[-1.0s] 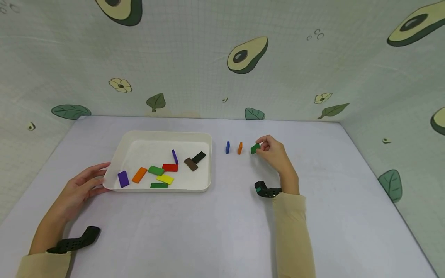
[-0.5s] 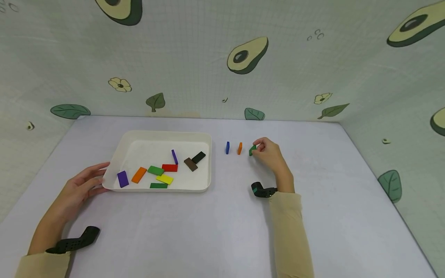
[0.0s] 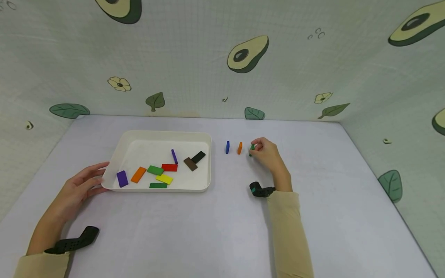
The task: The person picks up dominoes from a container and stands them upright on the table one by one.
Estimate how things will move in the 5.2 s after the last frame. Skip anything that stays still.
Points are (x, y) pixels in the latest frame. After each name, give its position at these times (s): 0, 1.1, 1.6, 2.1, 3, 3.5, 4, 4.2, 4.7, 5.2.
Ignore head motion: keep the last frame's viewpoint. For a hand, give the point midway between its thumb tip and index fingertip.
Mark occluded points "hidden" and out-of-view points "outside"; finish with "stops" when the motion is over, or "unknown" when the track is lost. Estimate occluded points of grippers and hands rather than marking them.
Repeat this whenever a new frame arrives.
right hand: (253, 148) (253, 149) (253, 148) (254, 141) (222, 146) (201, 158) (190, 166) (190, 168) stops

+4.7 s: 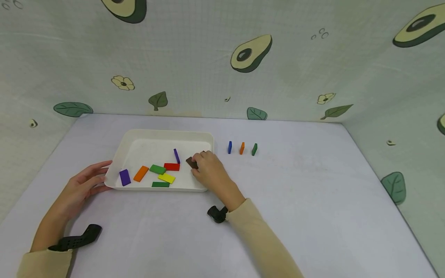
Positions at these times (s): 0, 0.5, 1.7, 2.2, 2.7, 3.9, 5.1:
brown domino: (192, 162) (191, 162) (190, 168) (191, 165) (199, 158) (263, 138) (269, 150)
right hand: (192, 167) (190, 169) (192, 172) (192, 169) (201, 159) (269, 135) (273, 145)

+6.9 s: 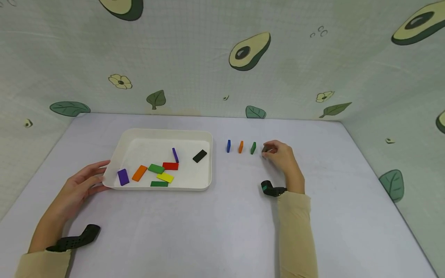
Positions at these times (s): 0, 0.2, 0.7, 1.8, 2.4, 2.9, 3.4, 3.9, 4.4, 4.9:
right hand: (266, 149) (267, 150) (268, 149) (270, 149) (270, 146) (264, 135) (241, 135) (209, 148) (184, 166) (174, 169)

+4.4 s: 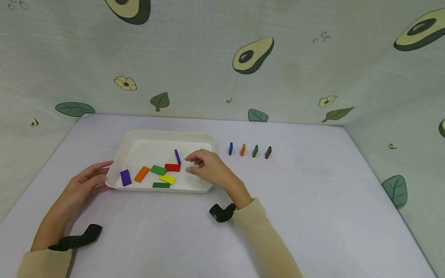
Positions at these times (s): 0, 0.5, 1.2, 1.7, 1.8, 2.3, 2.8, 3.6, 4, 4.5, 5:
red domino: (172, 168) (172, 168) (172, 168) (172, 168) (173, 168) (173, 169) (177, 166) (183, 161) (193, 158) (213, 150) (250, 138)
right hand: (186, 167) (177, 170) (177, 170) (178, 171) (178, 171) (177, 173) (180, 169) (188, 161) (200, 158) (221, 150) (259, 138)

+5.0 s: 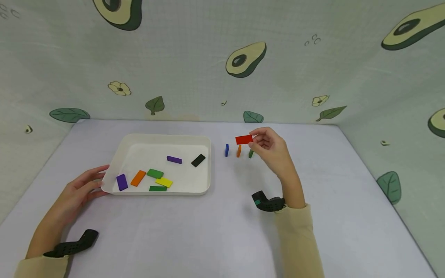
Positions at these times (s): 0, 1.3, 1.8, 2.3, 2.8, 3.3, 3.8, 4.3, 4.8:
red domino: (244, 140) (282, 147) (280, 151) (280, 153) stops
right hand: (253, 140) (289, 146) (287, 150) (287, 153) (285, 153) (282, 151) stops

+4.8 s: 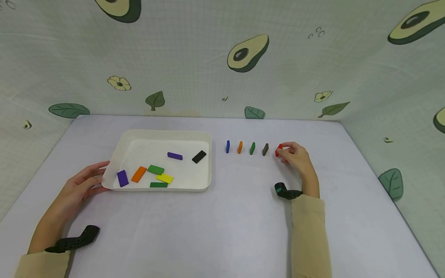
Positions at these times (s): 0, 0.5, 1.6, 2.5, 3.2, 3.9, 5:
right hand: (283, 148) (283, 146) (261, 138) (225, 150) (202, 155) (197, 154) (180, 156)

